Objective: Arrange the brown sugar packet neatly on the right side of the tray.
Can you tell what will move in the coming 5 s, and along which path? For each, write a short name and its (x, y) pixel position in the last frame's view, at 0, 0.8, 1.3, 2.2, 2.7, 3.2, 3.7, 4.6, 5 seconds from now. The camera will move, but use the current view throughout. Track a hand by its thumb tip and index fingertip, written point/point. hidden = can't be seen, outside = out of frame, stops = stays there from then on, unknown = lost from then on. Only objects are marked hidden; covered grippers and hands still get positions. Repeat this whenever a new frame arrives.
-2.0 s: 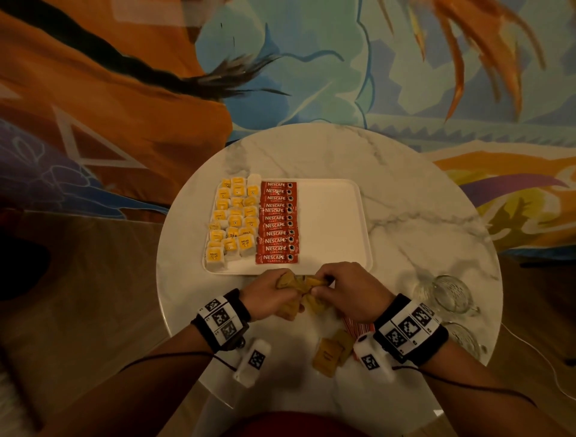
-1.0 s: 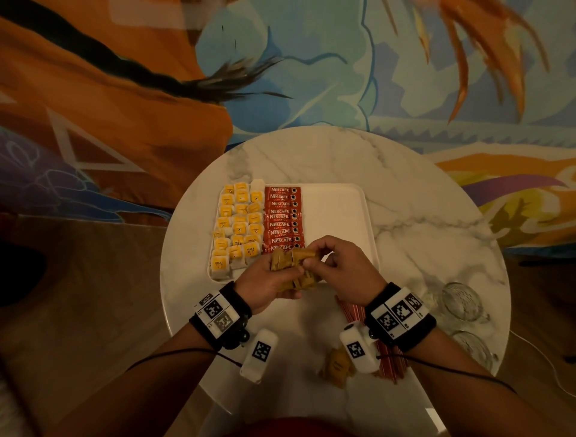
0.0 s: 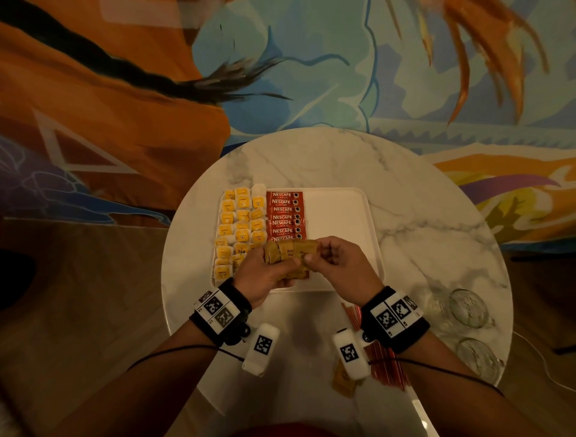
stack of brown sugar packets: (286, 256) (279, 241) (275, 231) (277, 223) (283, 209) (283, 207) (284, 209) (276, 219) (275, 220)
brown sugar packet: (306, 248) (323, 201) (312, 201) stops
brown sugar packet: hidden hidden hidden (289, 212) (324, 183) (327, 201) stops
left hand: (299, 260)/(301, 248) (283, 246)/(287, 236) (280, 234)/(283, 228) (288, 221)/(289, 217) (289, 216)/(290, 209) (290, 210)/(287, 205) (289, 212)/(288, 206) (290, 214)/(289, 209) (279, 217)/(284, 210)
right hand: (308, 256)/(308, 249) (328, 201)/(327, 202) (320, 200)/(321, 204) (299, 215)/(296, 219) (334, 185)/(329, 188) (336, 200)/(339, 208) (332, 192)/(338, 202) (322, 206)/(321, 216) (321, 218)/(321, 226)

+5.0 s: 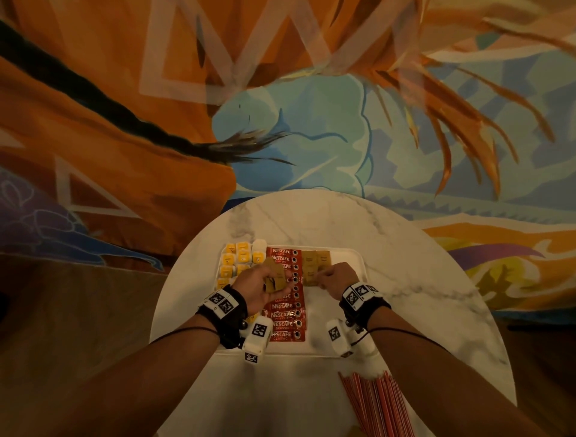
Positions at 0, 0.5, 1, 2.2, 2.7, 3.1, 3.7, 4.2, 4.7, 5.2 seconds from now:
stack of brown sugar packets: (275, 278) (280, 278) (281, 278) (289, 280) (286, 283) (282, 296) (285, 304) (288, 302) (281, 304) (282, 303)
brown sugar packet: hidden hidden (295, 286) (326, 276) stops
brown sugar packet: hidden hidden hidden hidden (299, 281) (305, 294) (311, 293) stops
brown sugar packet: hidden hidden hidden hidden hidden hidden hidden hidden (298, 309) (302, 320)
left hand: (278, 275)/(283, 268) (285, 277)/(286, 271) (290, 281)/(290, 276) (292, 278)/(298, 277) (297, 284)/(297, 279) (294, 295)/(294, 287) (288, 301)/(290, 295) (293, 296)/(290, 296) (296, 315)/(295, 307) (299, 309)/(296, 301)
right hand: (319, 277)/(318, 286) (310, 269)/(314, 280) (301, 281)/(300, 293) (333, 275)/(334, 284) (308, 279)/(309, 292) (312, 293)/(314, 306) (316, 295)/(314, 301) (312, 285)/(315, 301) (310, 308)/(309, 308) (308, 315)/(307, 320)

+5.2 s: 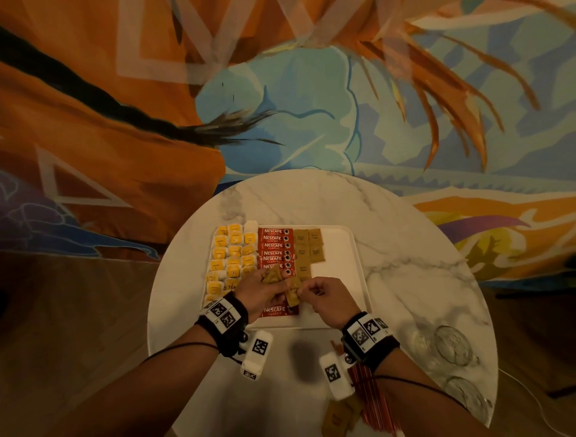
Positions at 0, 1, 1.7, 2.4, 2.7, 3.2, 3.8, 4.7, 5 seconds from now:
stack of brown sugar packets: (275, 279) (277, 288) (283, 293) hidden hidden hidden hidden hidden hidden
brown sugar packet: (293, 294) (318, 267) stops
brown sugar packet: hidden hidden (288, 296) (306, 288) stops
brown sugar packet: hidden hidden hidden (272, 294) (276, 297) (285, 303) (303, 297) (321, 287) (320, 286)
left hand: (291, 284)/(288, 277) (277, 279)/(287, 279) (281, 277)/(287, 279) (276, 281)/(280, 279) (274, 289)/(282, 284) (286, 296)/(291, 291) (295, 304)/(298, 299) (291, 311)/(293, 309) (290, 311)/(292, 310)
right hand: (300, 290)/(299, 294) (322, 264)/(323, 265) (295, 295)/(292, 299) (312, 285)/(310, 290) (308, 283)/(310, 283) (292, 302)/(291, 308) (310, 291)/(308, 300) (327, 283)/(333, 287) (324, 281)/(327, 272)

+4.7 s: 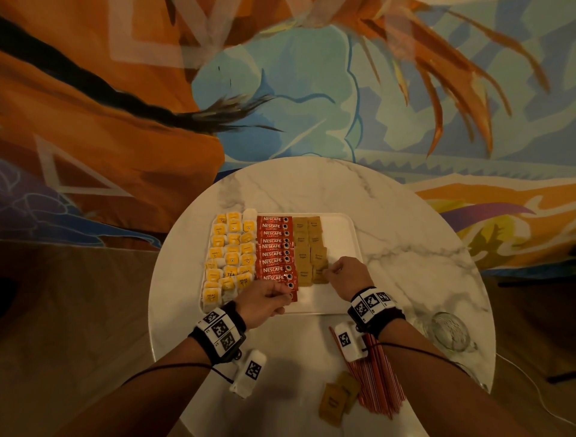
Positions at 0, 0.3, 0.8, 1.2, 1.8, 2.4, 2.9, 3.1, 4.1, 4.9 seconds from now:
brown sugar packet: (348, 387) (348, 387) (348, 387) (348, 387) (342, 397) (330, 299) (313, 280) (308, 293) stops
brown sugar packet: (333, 403) (333, 403) (333, 403) (333, 403) (329, 392) (311, 305) (296, 280) (291, 280) (319, 274) (324, 288)
left hand: (289, 298)/(291, 296) (288, 298)/(290, 297) (312, 331)/(309, 320) (338, 410)/(334, 382) (338, 401)/(329, 394) (317, 317)/(315, 314) (296, 285)/(301, 280) (288, 283)/(293, 280) (305, 279)/(305, 277) (300, 297)/(305, 288)
right hand: (326, 270)/(332, 274) (323, 268)/(326, 259) (325, 299)/(327, 293) (347, 382)/(338, 371) (347, 390)/(343, 384) (329, 306)/(328, 291) (321, 277)/(321, 284) (312, 288)/(311, 291) (326, 272)/(326, 283) (324, 282)/(326, 270)

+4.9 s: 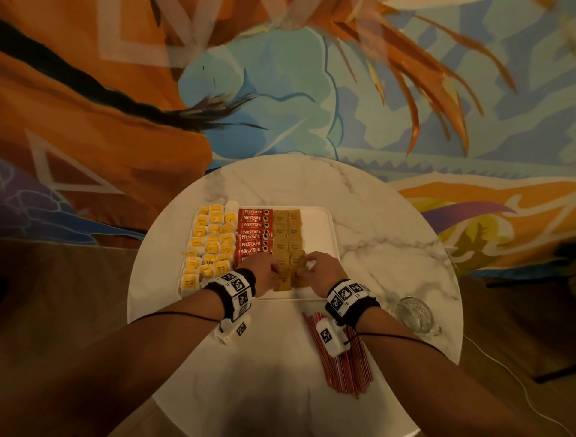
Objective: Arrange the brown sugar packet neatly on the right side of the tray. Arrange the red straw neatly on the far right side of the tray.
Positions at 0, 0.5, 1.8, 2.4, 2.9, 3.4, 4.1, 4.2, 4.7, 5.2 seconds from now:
bundle of red straws: (343, 356) (343, 356) (331, 367) (295, 354) (300, 354) (294, 338) (288, 297) (286, 297) (286, 287) (264, 260)
left hand: (276, 284)/(281, 276) (281, 282)/(282, 275) (311, 352)/(320, 310) (282, 349)/(275, 342) (295, 352)/(293, 341) (290, 339)/(286, 341) (292, 287)/(294, 281) (297, 284)/(300, 284) (279, 256)/(284, 267) (268, 236)/(275, 251)
right hand: (299, 270)/(303, 260) (300, 269)/(304, 258) (326, 343)/(317, 336) (298, 364)/(300, 342) (297, 354)/(296, 342) (295, 339)/(296, 334) (285, 301)/(285, 304) (280, 303)/(276, 304) (278, 304)/(285, 309) (285, 296)/(292, 308)

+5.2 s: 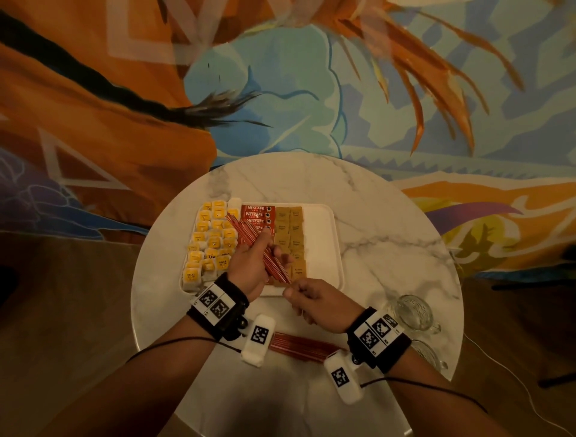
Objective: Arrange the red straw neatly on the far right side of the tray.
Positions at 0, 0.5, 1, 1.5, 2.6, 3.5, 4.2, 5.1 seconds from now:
bundle of red straws: (261, 250) (266, 248) (269, 247) (270, 248) (274, 262) (287, 274) (293, 273) (301, 240)
left hand: (269, 230)/(275, 245) (276, 237)/(286, 246) (278, 236)/(292, 240) (281, 240)/(293, 239) (297, 268)/(291, 284) (308, 282)/(301, 300) (312, 292)/(305, 303) (318, 267)/(310, 275)
right hand: (284, 290)/(291, 302) (290, 287)/(284, 295) (309, 248)/(285, 265) (300, 247)/(283, 260) (272, 242)/(258, 219) (269, 257)/(278, 254) (275, 254)/(273, 257) (292, 232)/(302, 248)

